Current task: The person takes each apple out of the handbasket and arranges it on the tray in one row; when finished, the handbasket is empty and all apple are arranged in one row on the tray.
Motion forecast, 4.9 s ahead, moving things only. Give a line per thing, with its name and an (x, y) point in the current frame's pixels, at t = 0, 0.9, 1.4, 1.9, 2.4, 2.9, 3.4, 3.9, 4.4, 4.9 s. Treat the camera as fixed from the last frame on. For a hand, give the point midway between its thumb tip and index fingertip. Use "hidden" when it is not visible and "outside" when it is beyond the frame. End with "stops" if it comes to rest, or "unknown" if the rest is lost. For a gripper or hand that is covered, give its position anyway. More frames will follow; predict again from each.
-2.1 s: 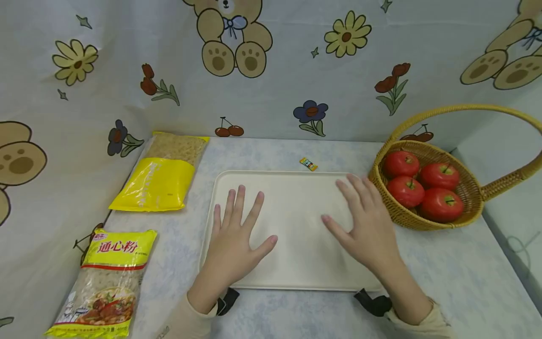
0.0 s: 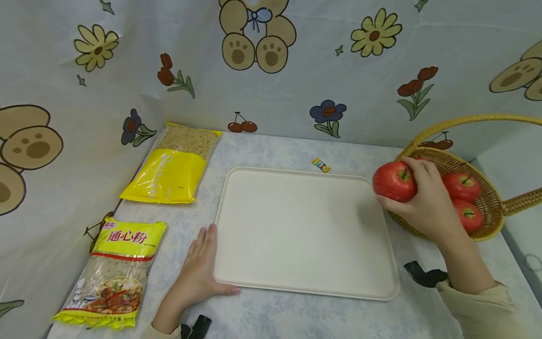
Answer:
red apple: (395, 181) (252, 181) (240, 184) stops
red apple: (464, 217) (464, 217) (464, 217) (464, 217) (464, 217) (464, 217) (464, 217) (457, 214) (456, 213) (456, 200)
right hand: (394, 178) (250, 180) (238, 183) (239, 184) (278, 185) (390, 189) (453, 195) (458, 205) (458, 208) (456, 196)

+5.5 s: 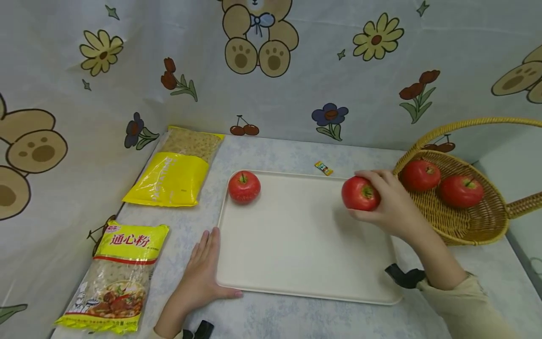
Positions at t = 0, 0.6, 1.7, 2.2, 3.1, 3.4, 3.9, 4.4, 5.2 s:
red apple: (361, 194) (289, 187) (281, 190) stops
right hand: (357, 194) (285, 188) (281, 187) (353, 186) (430, 169) (425, 169) (424, 172) (422, 173) (421, 175)

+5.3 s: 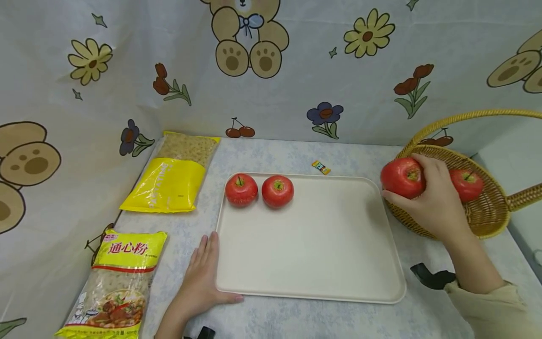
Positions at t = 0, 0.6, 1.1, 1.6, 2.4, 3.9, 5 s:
red apple: (403, 178) (326, 192) (313, 193) stops
red apple: (464, 186) (464, 186) (464, 186) (464, 186) (464, 186) (456, 184) (447, 185)
right hand: (404, 174) (327, 191) (313, 193) (310, 191) (362, 187) (467, 175) (452, 179)

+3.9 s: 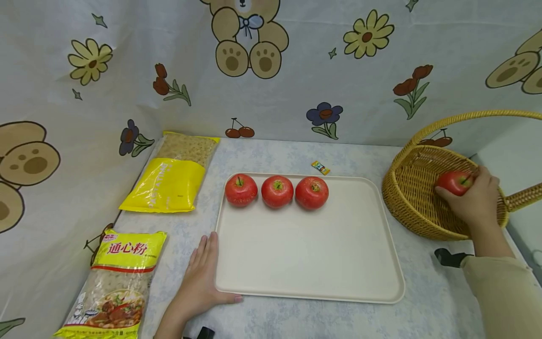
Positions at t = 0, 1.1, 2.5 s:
red apple: (456, 185) (446, 185) (355, 190)
right hand: (466, 176) (451, 179) (356, 187)

